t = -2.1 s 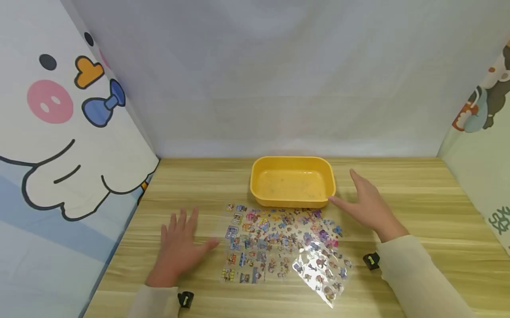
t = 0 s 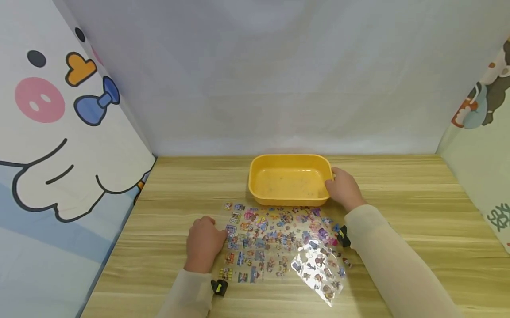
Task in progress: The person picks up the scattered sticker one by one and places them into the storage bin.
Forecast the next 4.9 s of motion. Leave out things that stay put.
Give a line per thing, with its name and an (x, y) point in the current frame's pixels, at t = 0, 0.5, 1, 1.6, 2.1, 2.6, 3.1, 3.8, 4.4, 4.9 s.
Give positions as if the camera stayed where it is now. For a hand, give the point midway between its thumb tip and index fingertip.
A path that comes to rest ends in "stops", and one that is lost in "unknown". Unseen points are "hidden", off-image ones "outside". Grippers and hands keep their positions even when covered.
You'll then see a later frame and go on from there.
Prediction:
clear sticker sheet with pink and purple labels: (241, 222) (240, 221) (240, 219) (241, 218) (240, 213) (228, 202) (238, 199) (264, 187) (279, 173) (284, 174)
left hand: (218, 224) (220, 226) (220, 226) (224, 222) (220, 214) (210, 206) (223, 205) (247, 194) (263, 180) (266, 183)

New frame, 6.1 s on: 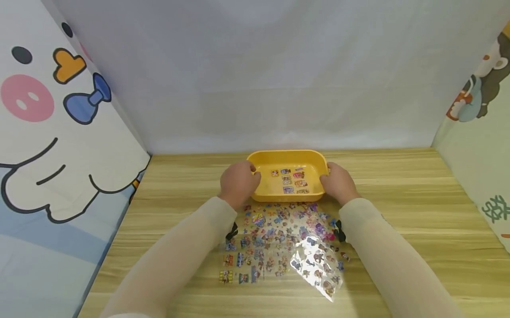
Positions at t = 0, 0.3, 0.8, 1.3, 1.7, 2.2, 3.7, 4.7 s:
left hand: (254, 173) (253, 173) (243, 192) (231, 221) (226, 224) (229, 234) stops

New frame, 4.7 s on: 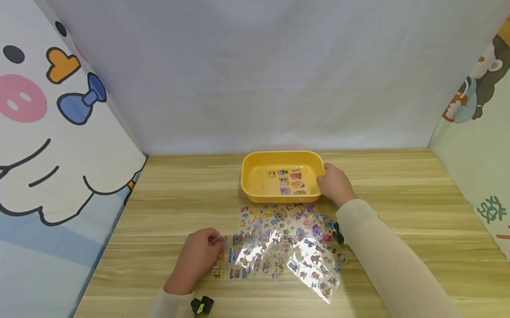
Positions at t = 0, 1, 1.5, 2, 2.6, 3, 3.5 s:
clear sticker sheet with blue and yellow cartoons: (235, 256) (230, 235) (232, 219) (235, 207) (242, 202) (247, 194) (250, 181)
left hand: (222, 238) (213, 215) (212, 202) (214, 192) (223, 186) (228, 178) (233, 167)

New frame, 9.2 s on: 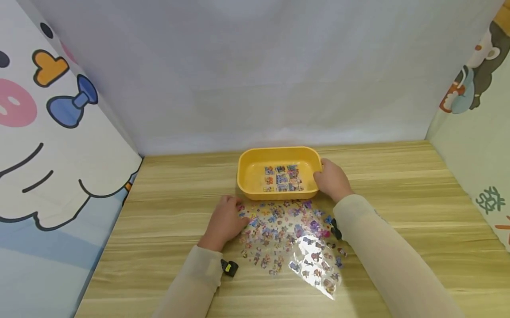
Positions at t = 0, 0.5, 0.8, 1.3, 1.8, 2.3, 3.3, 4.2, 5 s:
clear sticker sheet with small pastel cartoons: (261, 222) (259, 222) (260, 222) (258, 222) (258, 222) (256, 218) (254, 196) (266, 178) (275, 171)
left hand: (243, 206) (241, 206) (241, 207) (241, 208) (240, 206) (237, 200) (238, 177) (251, 160) (259, 153)

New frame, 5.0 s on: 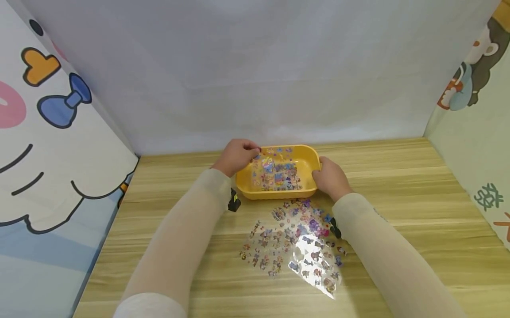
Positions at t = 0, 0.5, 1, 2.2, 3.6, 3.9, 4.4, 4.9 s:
left hand: (257, 152) (251, 158) (245, 162) (242, 207) (258, 221) stops

